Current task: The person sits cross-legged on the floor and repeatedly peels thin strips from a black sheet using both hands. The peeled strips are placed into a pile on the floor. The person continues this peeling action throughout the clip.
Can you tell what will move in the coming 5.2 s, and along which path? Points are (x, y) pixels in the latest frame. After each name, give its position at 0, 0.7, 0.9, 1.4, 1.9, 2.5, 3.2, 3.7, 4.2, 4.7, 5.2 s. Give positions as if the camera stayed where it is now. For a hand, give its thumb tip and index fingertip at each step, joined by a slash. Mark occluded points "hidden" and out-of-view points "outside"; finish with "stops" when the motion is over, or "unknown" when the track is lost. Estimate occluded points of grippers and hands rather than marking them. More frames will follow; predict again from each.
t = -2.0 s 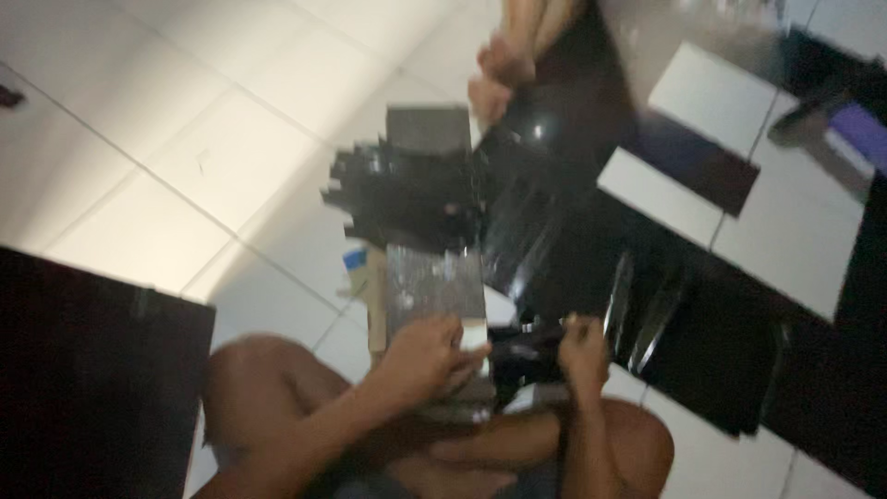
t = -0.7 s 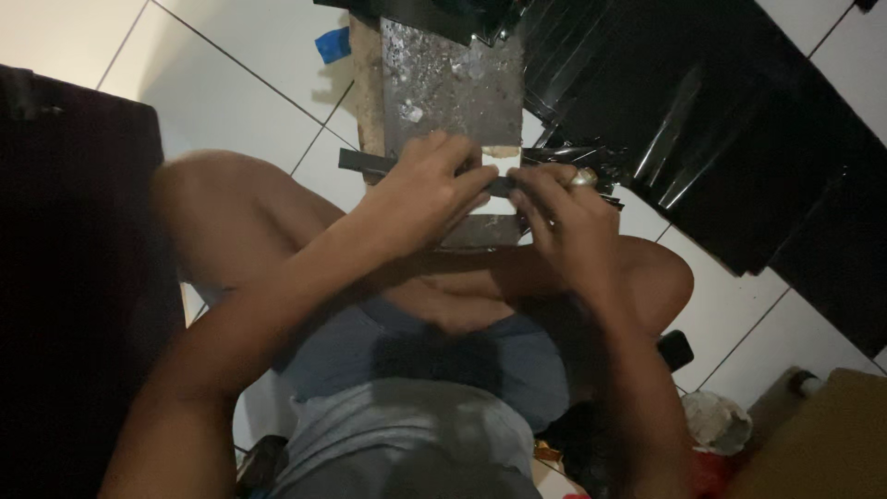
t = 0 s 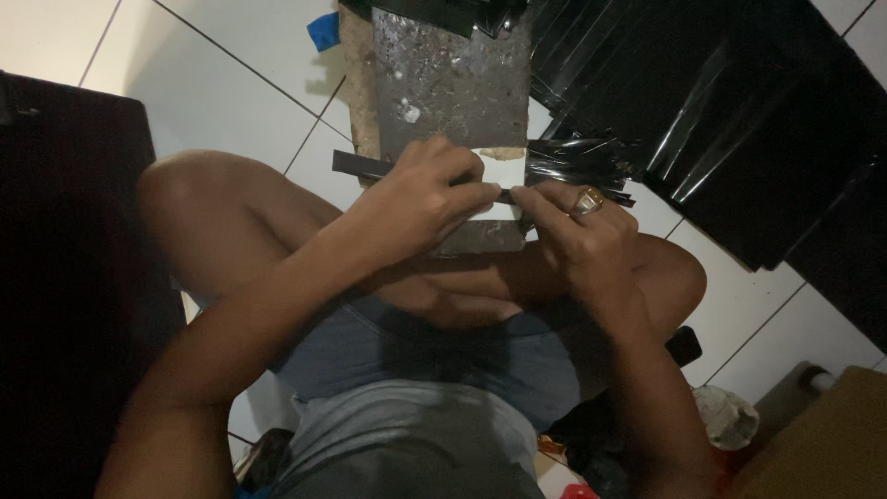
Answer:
narrow black plastic strip: (423, 179) (463, 194) (467, 203) (472, 212) (481, 213) (491, 213) (500, 211) (508, 210) (513, 208) (522, 203) (530, 198)
left hand: (481, 208)/(494, 194) (509, 212)/(510, 195) (496, 212)/(502, 196) (474, 239)/(493, 210) (481, 231)/(500, 209) (481, 236)/(500, 211) (484, 227)/(502, 211) (489, 229)/(505, 212) (489, 235)/(503, 214) (496, 244)/(510, 212) (491, 232)/(513, 215)
right hand: (534, 203)/(520, 188) (545, 180)/(540, 182) (534, 172)/(530, 181) (538, 180)/(534, 192) (545, 179)/(542, 194) (550, 172)/(546, 185) (555, 166)/(554, 180) (560, 159)/(557, 172) (565, 158)/(564, 171) (570, 155)/(570, 168) (573, 153)/(575, 165)

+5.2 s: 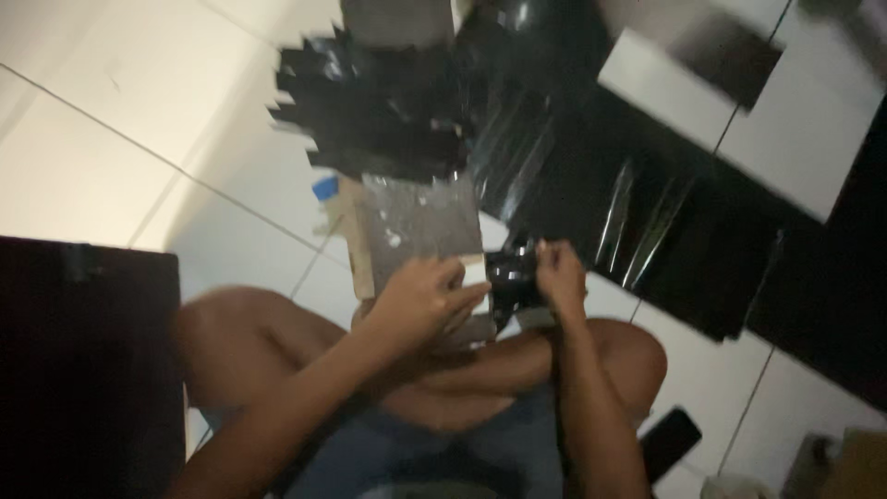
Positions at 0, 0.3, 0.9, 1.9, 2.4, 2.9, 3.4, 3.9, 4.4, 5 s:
narrow black plastic strip: (507, 280) (541, 277) (437, 248) (528, 229) hidden hidden hidden hidden hidden hidden
large glossy black plastic sheet: (610, 211) (610, 211) (610, 211) (610, 211) (610, 211) (610, 211) (628, 161) (617, 165) (626, 166) (645, 165)
left hand: (471, 305)/(487, 289) (469, 315)/(483, 297) (448, 246)/(458, 229) (278, 300)/(275, 263) (310, 312)/(303, 270) (509, 196)/(509, 151) (500, 69)/(450, 18) (480, 63)/(445, 55) (503, 59)/(467, 38) (523, 37)/(498, 28)
right hand: (543, 243)/(547, 253) (595, 243)/(595, 245) (484, 339)/(493, 324) (531, 253)/(543, 212) (569, 241)/(577, 215) (719, 263)/(755, 287) (712, 261)/(730, 285) (716, 250)/(744, 260) (721, 253)/(737, 261) (763, 267)/(773, 280)

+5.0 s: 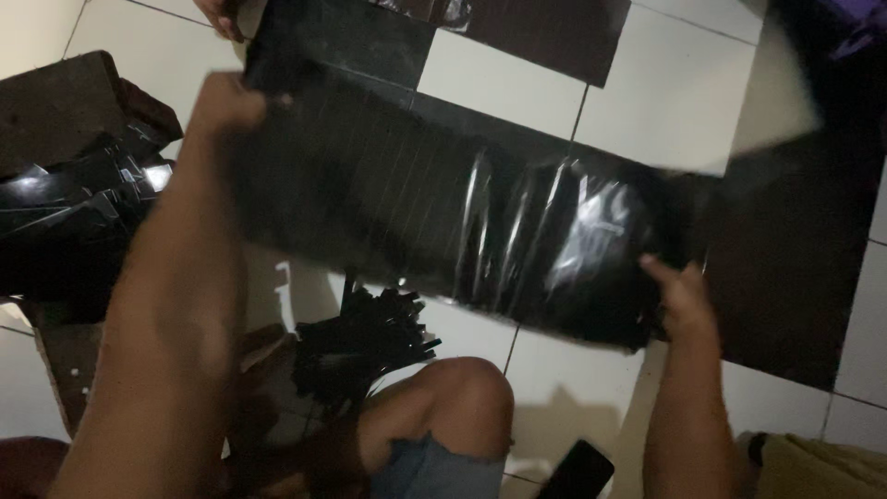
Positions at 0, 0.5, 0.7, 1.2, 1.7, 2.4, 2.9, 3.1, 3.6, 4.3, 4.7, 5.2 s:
large glossy black plastic sheet: (457, 211) (496, 167) (522, 162) (372, 204) stops
bunch of thin glossy black strips: (363, 344) (363, 344) (363, 344) (363, 344) (352, 351) (392, 273) (436, 287) (417, 254) stops
narrow black plastic strip: hidden hidden hidden hidden hidden hidden hidden hidden (43, 379) (143, 401) (150, 422) (146, 456)
left hand: (283, 103)/(257, 101) (363, 128)/(355, 81) (376, 172)/(381, 125) outside outside outside (91, 498)/(61, 469) (25, 377)/(3, 345) (67, 381)/(63, 365) (176, 405)/(189, 387) (187, 406)/(187, 398) (202, 445)/(192, 428)
right hand: (644, 258)/(668, 259) (696, 226)/(790, 218) (517, 287)/(554, 233) (324, 297)/(316, 277) (367, 363)/(326, 305) (410, 309)/(364, 251) (385, 365)/(388, 309) (355, 439)/(349, 401) (318, 459)/(316, 420) (277, 465)/(283, 431) (310, 474)/(314, 445) (219, 431)/(202, 414)

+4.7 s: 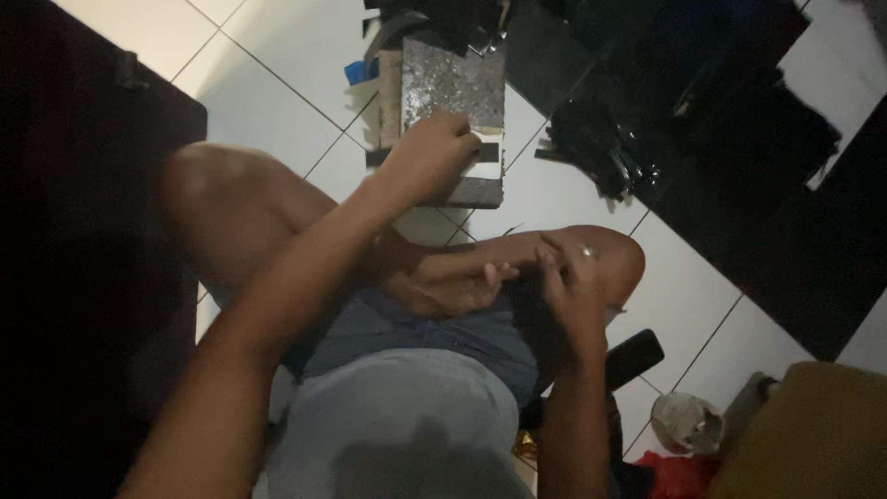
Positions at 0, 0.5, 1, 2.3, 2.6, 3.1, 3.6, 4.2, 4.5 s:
narrow black plastic strip: (432, 155) (436, 174) (431, 180) (468, 193) (477, 193) (486, 200) (493, 205) (497, 210) (499, 221)
left hand: (470, 159)/(468, 153) (477, 191)/(481, 173) (475, 196)/(482, 176) (486, 193)/(494, 182) (487, 192)/(495, 183) (488, 197)/(498, 187) (488, 199)/(499, 189) (486, 210)/(503, 198) (490, 237)/(507, 212)
right hand: (544, 252)/(547, 238) (502, 185)/(500, 166) (497, 189)/(497, 171) (521, 171)/(514, 184) (529, 170)/(521, 185) (531, 165)/(527, 182) (530, 169)/(530, 186) (526, 176)/(527, 193) (520, 193)/(522, 207)

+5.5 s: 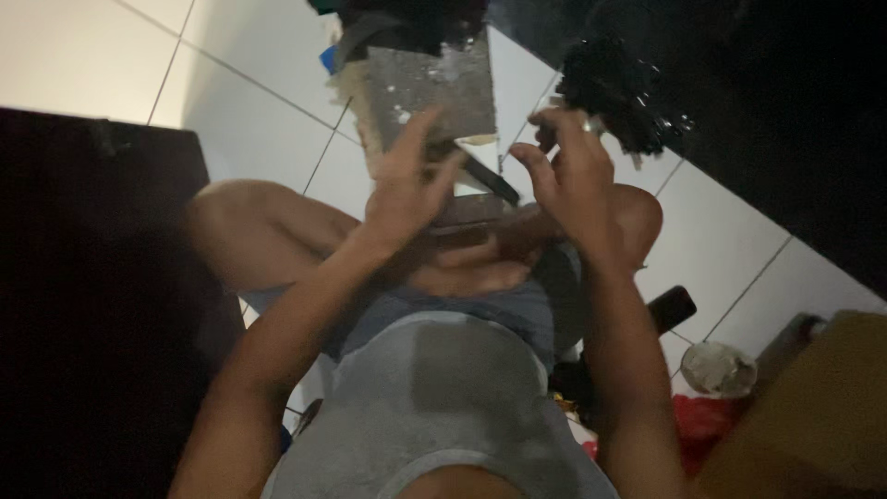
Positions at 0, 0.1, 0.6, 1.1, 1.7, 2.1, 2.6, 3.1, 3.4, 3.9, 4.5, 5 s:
narrow black plastic strip: (471, 166) (453, 170) (418, 166) (414, 165) (419, 177) (441, 183) (459, 185) (472, 181) (479, 179) (490, 177) (498, 175) (501, 167)
left hand: (461, 160)/(448, 110) (418, 159)/(391, 111) (469, 185)/(476, 161) (463, 178)/(466, 162) (459, 184)/(469, 168) (470, 185)/(472, 174) (461, 193)/(472, 178) (468, 188)/(476, 175) (469, 188)/(476, 177) (474, 186)/(481, 177) (480, 189)/(487, 178) (481, 189)/(495, 175)
right hand: (510, 153)/(532, 125) (509, 161)/(520, 141) (490, 166)/(489, 152) (488, 173)/(484, 156) (514, 171)/(505, 151) (497, 149)/(497, 163) (505, 148)/(505, 164) (510, 140)/(513, 154) (512, 134)/(516, 152) (515, 128)/(519, 147) stops

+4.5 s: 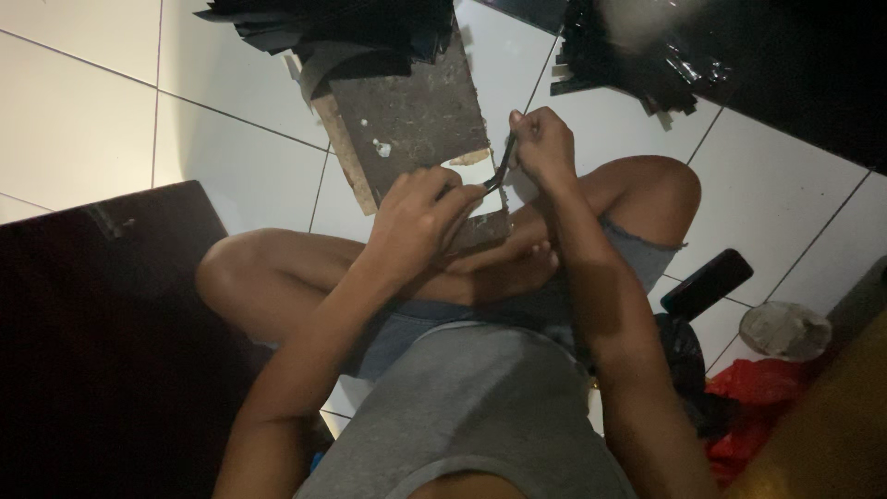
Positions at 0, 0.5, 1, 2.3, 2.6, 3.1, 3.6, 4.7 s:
narrow black plastic strip: (498, 177) (500, 168) (530, 147) hidden hidden hidden hidden hidden
narrow black plastic strip: hidden hidden hidden hidden (406, 142) (447, 141) (433, 160) (430, 181)
left hand: (472, 205)/(478, 193) (474, 204)/(487, 188) (471, 211)/(490, 184) (367, 88)/(363, 73) (439, 171)/(428, 138) (392, 183)/(414, 164) (479, 173)/(482, 145) (467, 186)/(478, 173)
right hand: (513, 112)/(521, 130) (518, 114)/(523, 131) (571, 90)/(574, 105) (656, 146)/(658, 135) (502, 175)/(505, 131) (564, 150)/(515, 129) (509, 155)/(510, 140) (534, 170)/(503, 165)

